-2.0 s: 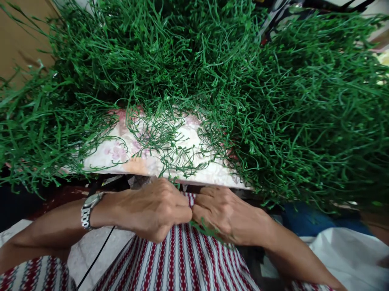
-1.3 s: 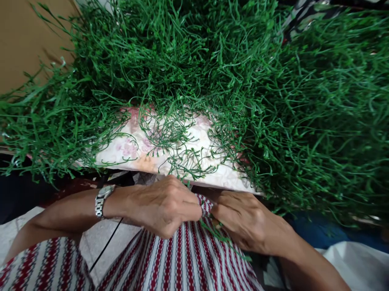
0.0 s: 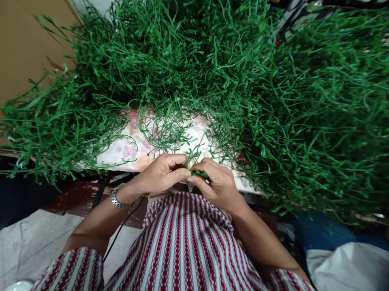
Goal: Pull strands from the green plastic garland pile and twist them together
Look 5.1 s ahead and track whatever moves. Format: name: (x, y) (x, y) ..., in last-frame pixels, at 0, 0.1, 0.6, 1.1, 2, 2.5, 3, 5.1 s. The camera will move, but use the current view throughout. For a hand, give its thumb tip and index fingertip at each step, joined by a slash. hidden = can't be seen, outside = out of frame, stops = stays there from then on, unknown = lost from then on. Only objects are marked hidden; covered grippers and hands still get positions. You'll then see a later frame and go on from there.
green plastic garland strand: (192, 167) (192, 170) (194, 173) (199, 195) (196, 184) (196, 184) (192, 170) (185, 154)
left hand: (193, 171)/(183, 175) (191, 173)/(179, 179) (193, 180)/(179, 183) (187, 196)/(182, 204) (189, 186)/(180, 192) (190, 183)/(182, 189) (190, 158)/(181, 165) (178, 131)/(172, 143)
right hand: (189, 176)/(192, 175) (189, 179)/(191, 177) (193, 182)/(194, 183) (208, 198)/(211, 205) (200, 194)/(207, 199) (197, 189)/(200, 195) (227, 165)/(224, 169) unknown

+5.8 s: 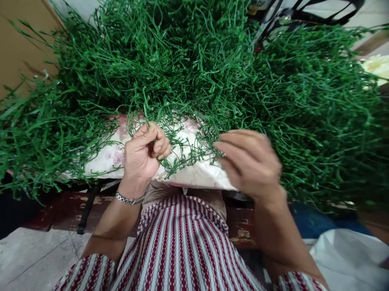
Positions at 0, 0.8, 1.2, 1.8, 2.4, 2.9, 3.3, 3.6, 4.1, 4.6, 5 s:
green plastic garland strand: (180, 154) (175, 162) (184, 169) (185, 165) (189, 171) (194, 170) (191, 188) (179, 185) (182, 170) (181, 191) (181, 161)
small tuft of green plastic sprigs: hidden hidden hidden hidden hidden hidden hidden (220, 174) (188, 172) (196, 168) (203, 164)
left hand: (157, 124)/(155, 141) (151, 228)/(157, 222) (169, 203)/(177, 190) (180, 167)/(182, 168) (185, 169)/(185, 173) (187, 174)/(191, 179) (186, 189)/(185, 202) (180, 173)/(181, 179) (182, 170)/(183, 169) (174, 190)/(162, 200) (182, 158)/(175, 165)
right hand: (221, 156)/(218, 143) (187, 167)/(185, 161) (183, 168)/(183, 162) (183, 180)/(186, 162) (187, 176)/(183, 162) (197, 172)/(192, 173) (203, 188)/(200, 194) (216, 173)/(209, 176) (183, 175)/(184, 175) (196, 187)/(199, 193) (196, 165)/(193, 166)

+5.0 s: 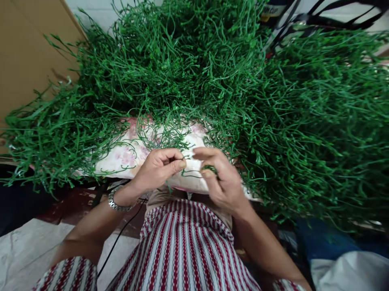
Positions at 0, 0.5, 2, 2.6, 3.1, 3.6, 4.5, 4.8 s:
green plastic garland strand: (187, 165) (190, 164) (186, 169) (179, 170) (185, 169) (191, 172) (188, 227) (168, 234)
small tuft of green plastic sprigs: (210, 170) (199, 166) (197, 173) (198, 177) (195, 172) (200, 175) (198, 224) (220, 229)
left hand: (188, 162)/(182, 169) (192, 156)/(188, 161) (188, 152)/(191, 147) (178, 162)/(177, 162) (182, 168)/(184, 169) (185, 171)/(190, 174) (165, 210)/(165, 221) (153, 213)/(147, 225)
right hand: (203, 170)/(200, 172) (190, 167)/(191, 158) (186, 173)/(188, 172) (188, 176)/(189, 177) (187, 173)/(183, 167) (192, 176)/(194, 182) (204, 217)/(200, 226) (220, 218)/(228, 234)

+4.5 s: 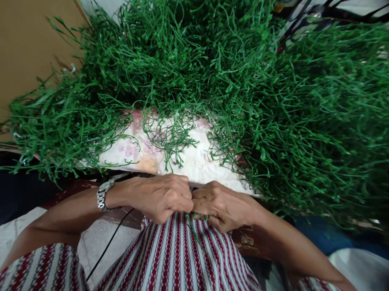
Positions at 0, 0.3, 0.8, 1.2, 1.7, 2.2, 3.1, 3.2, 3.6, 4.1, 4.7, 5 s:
green plastic garland strand: (192, 218) (173, 225) (180, 157) (183, 155) (184, 154) (184, 156) (163, 145) (160, 145) (114, 147) hidden hidden hidden
small tuft of green plastic sprigs: (202, 217) (224, 221) (221, 161) (193, 164) (197, 162) (199, 165) hidden hidden hidden hidden hidden hidden
left hand: (170, 202)/(171, 211) (158, 204)/(153, 215) (183, 151)/(181, 151) (188, 148)/(186, 150) (188, 150)/(188, 152) (187, 149)/(186, 151) (161, 129)/(161, 136) (156, 129)/(157, 136) (107, 135)/(113, 145) unknown
right hand: (208, 210)/(204, 218) (225, 210)/(232, 226) (207, 160)/(203, 157) (186, 164)/(181, 151) (188, 162)/(187, 159) (191, 165)/(193, 169) unknown

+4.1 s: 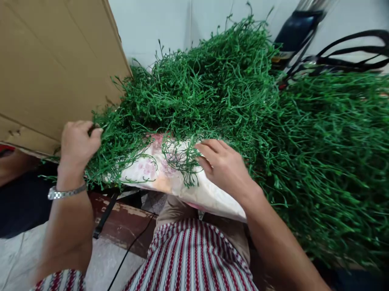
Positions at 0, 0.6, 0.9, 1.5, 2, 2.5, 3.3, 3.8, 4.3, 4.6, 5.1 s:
green plastic garland strand: (184, 158) (184, 158) (184, 158) (190, 156) (187, 125) (214, 179) (220, 187) (232, 189) (226, 195) (228, 202) (221, 206)
right hand: (201, 156)/(196, 149) (232, 163)/(220, 160) (241, 179)/(223, 167) (242, 189)/(228, 172) (245, 184)/(233, 174) (259, 194)/(268, 173) (240, 194)/(238, 191) (232, 198)/(227, 198) (222, 207)/(223, 182) (219, 206)/(214, 191) (219, 218)/(223, 226)

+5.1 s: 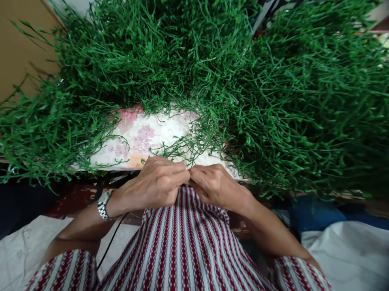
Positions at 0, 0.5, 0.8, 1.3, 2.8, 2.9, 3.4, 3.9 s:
green plastic garland strand: (190, 168) (168, 211) (171, 167) (176, 159) (167, 196) (166, 197) (143, 176) (159, 166)
left hand: (174, 177)/(175, 188) (181, 203)/(176, 217) (181, 152)/(182, 157) (171, 158)/(175, 147) (171, 196)/(156, 198) (172, 199)/(156, 200) (151, 156)/(138, 167) (171, 149)/(168, 157)
right hand: (192, 180)/(196, 186) (226, 228)/(220, 238) (199, 162)/(195, 149) (180, 160)/(181, 158) (178, 193)/(182, 199) (176, 197)/(181, 201) (198, 164)/(199, 169) (165, 161)/(167, 150)

